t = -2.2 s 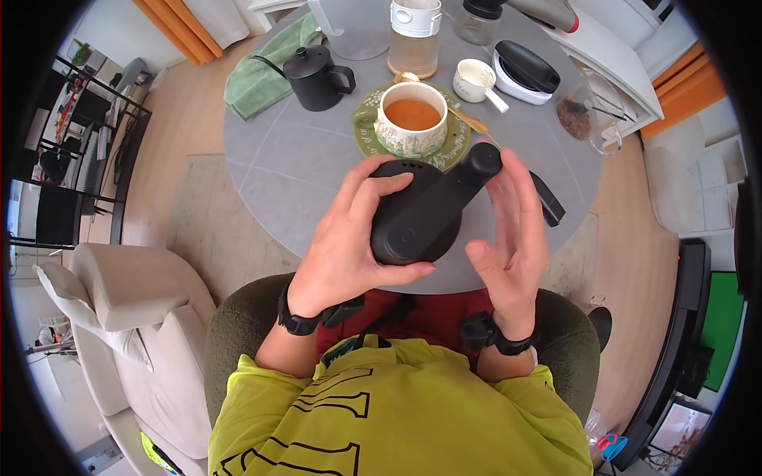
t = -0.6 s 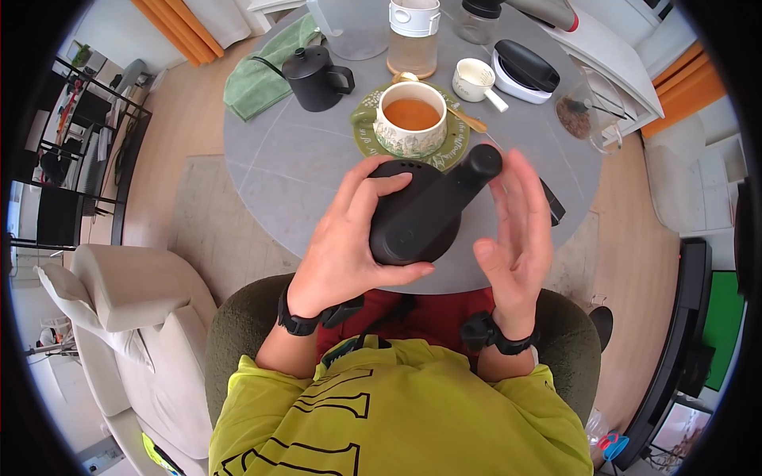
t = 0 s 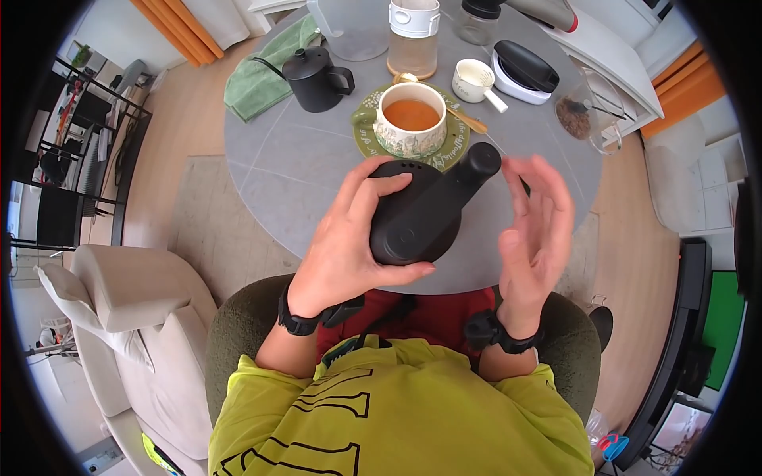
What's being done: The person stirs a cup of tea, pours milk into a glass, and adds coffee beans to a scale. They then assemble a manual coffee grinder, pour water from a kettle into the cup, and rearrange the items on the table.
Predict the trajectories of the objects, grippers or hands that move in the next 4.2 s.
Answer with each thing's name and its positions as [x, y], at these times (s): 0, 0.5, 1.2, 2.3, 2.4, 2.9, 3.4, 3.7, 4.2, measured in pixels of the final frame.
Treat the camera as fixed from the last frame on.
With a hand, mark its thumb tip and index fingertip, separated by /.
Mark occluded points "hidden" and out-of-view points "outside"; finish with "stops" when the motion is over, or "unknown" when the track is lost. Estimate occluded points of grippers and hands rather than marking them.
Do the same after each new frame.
black grinder lid with crank handle: [420, 210] [420, 209] hidden [440, 226] [438, 228] [435, 229] [436, 232] [450, 234] [301, 181]
translucent dark grinder bowl: hidden hidden hidden [424, 261] [426, 262] [425, 264] [425, 262] [433, 256] [407, 223]
right hand: [499, 231]/[532, 152] [485, 237]/[519, 155] [497, 224]/[528, 165] [411, 271]/[453, 184] stops

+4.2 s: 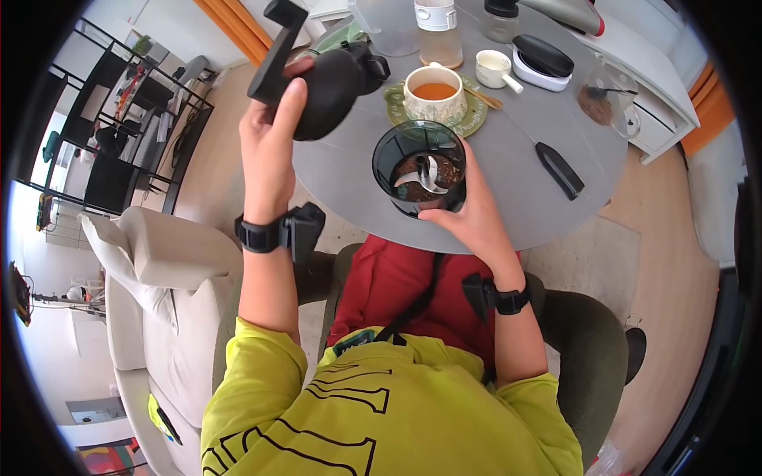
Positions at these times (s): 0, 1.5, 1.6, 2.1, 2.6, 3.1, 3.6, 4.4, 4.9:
black grinder lid with crank handle: [317, 86] [329, 104] [327, 104] [319, 102] stops
curved metal grinder blades on a black shaft: [423, 174] [423, 174] [423, 174] [423, 174] [425, 174] [427, 171] [415, 152] [415, 137] [339, 125]
left hand: [301, 82]/[306, 65] [335, 115]/[312, 98] [332, 114]/[308, 97] [322, 106]/[294, 90] [410, 167]/[415, 144] [418, 165]/[419, 150] [401, 147]/[400, 133] [392, 126]/[392, 113] [329, 121]/[323, 114]

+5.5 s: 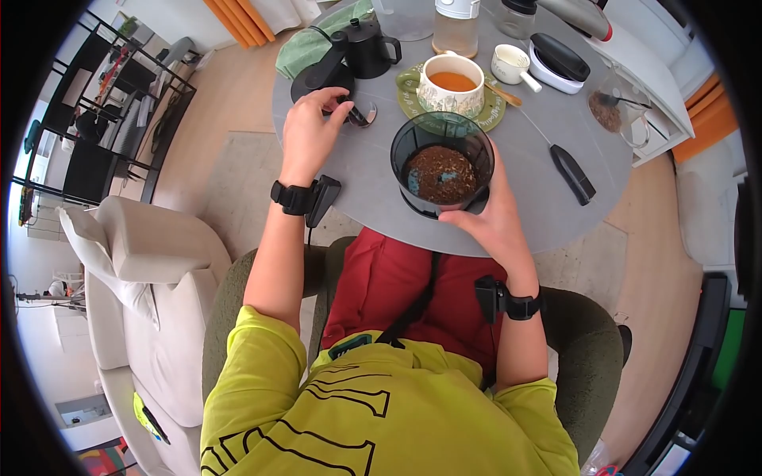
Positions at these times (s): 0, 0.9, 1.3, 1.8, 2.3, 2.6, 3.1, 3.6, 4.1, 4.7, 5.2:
translucent dark grinder bowl: [442, 163] [443, 163] [444, 176] [456, 193] [475, 197] [483, 200] [498, 183] [484, 175] [498, 166] [495, 170] [511, 165]
left hand: [349, 106]/[341, 94] [360, 137]/[363, 132] [360, 141]/[363, 137] [362, 143]/[364, 140] stops

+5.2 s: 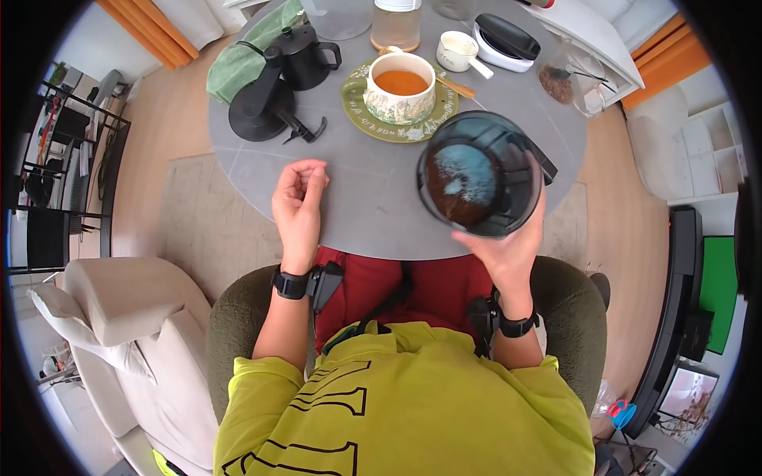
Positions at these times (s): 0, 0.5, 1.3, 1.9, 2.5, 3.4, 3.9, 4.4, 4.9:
translucent dark grinder bowl: [479, 174] [458, 177] [481, 168] [389, 171] [384, 175] [383, 177] [396, 176] stops
curved metal grinder blades on a black shaft: [300, 129] [300, 129] [300, 129] [300, 129] [300, 129] [338, 127] [394, 191] [389, 183] [390, 184]
left hand: [320, 170]/[322, 165] [321, 169]/[323, 164] [322, 169]/[324, 164] [319, 170]/[320, 163] [275, 132]/[270, 108] [308, 135]/[290, 105] [379, 189]/[387, 164] [377, 186]/[381, 167] [373, 189]/[378, 168]
right hand: [448, 236]/[525, 155] [433, 245]/[502, 155] [452, 225]/[523, 155] [380, 231]/[430, 143] [375, 233]/[426, 145] [382, 232]/[430, 146] [383, 233]/[431, 145] unknown

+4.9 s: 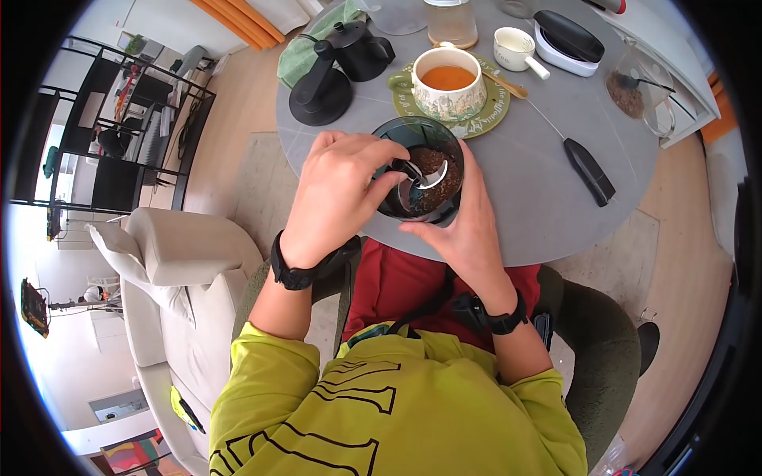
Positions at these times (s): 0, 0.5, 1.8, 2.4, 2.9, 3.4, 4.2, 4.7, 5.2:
black grinder lid with crank handle: [320, 93] [320, 93] [409, 149] [415, 160] [411, 158] stops
translucent dark grinder bowl: [421, 170] [410, 170] [426, 213] hidden hidden hidden [440, 213] [429, 213] [416, 213]
left hand: [395, 180]/[399, 159] [359, 139]/[346, 89] [391, 203]/[377, 136] [401, 209]/[386, 141] [385, 203]/[379, 145] [390, 209]/[386, 151] [433, 223]/[399, 136] [433, 216]/[392, 140] [428, 221]/[389, 141]

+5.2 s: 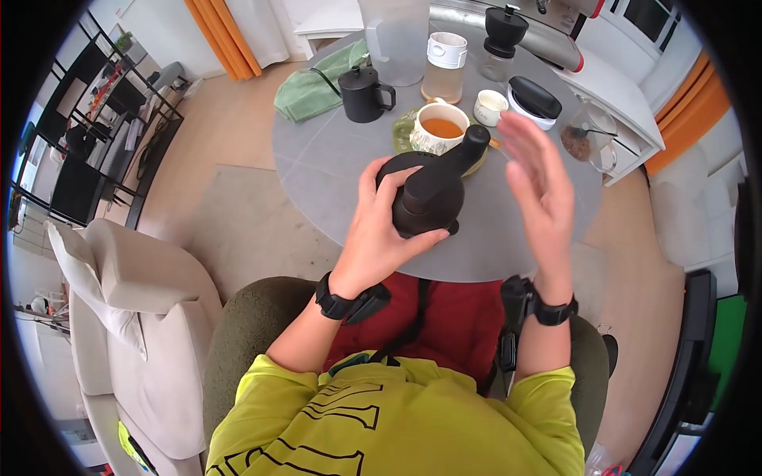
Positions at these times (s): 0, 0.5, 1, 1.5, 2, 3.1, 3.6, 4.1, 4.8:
black grinder lid with crank handle: [424, 189] [421, 195] [422, 197] [422, 198] [415, 200] [415, 202] [418, 202] [415, 203] [331, 138]
translucent dark grinder bowl: [433, 228] [421, 244] [421, 250] [422, 250] [421, 252] [418, 254] [418, 252] [418, 253] [345, 188]
left hand: [440, 236]/[418, 170] [437, 236]/[412, 173] [442, 238]/[409, 176] [439, 236]/[406, 177] [435, 237]/[404, 176] [432, 239]/[405, 177] [435, 239]/[404, 176] [433, 241]/[404, 174] [354, 177]/[310, 126]
right hand: [506, 166]/[513, 117] [486, 141]/[483, 123] [472, 149]/[469, 121] [476, 158]/[473, 122] [475, 153]/[468, 120] [470, 163]/[469, 127] [485, 157]/[486, 125] [468, 172]/[470, 134] [509, 223]/[512, 207]

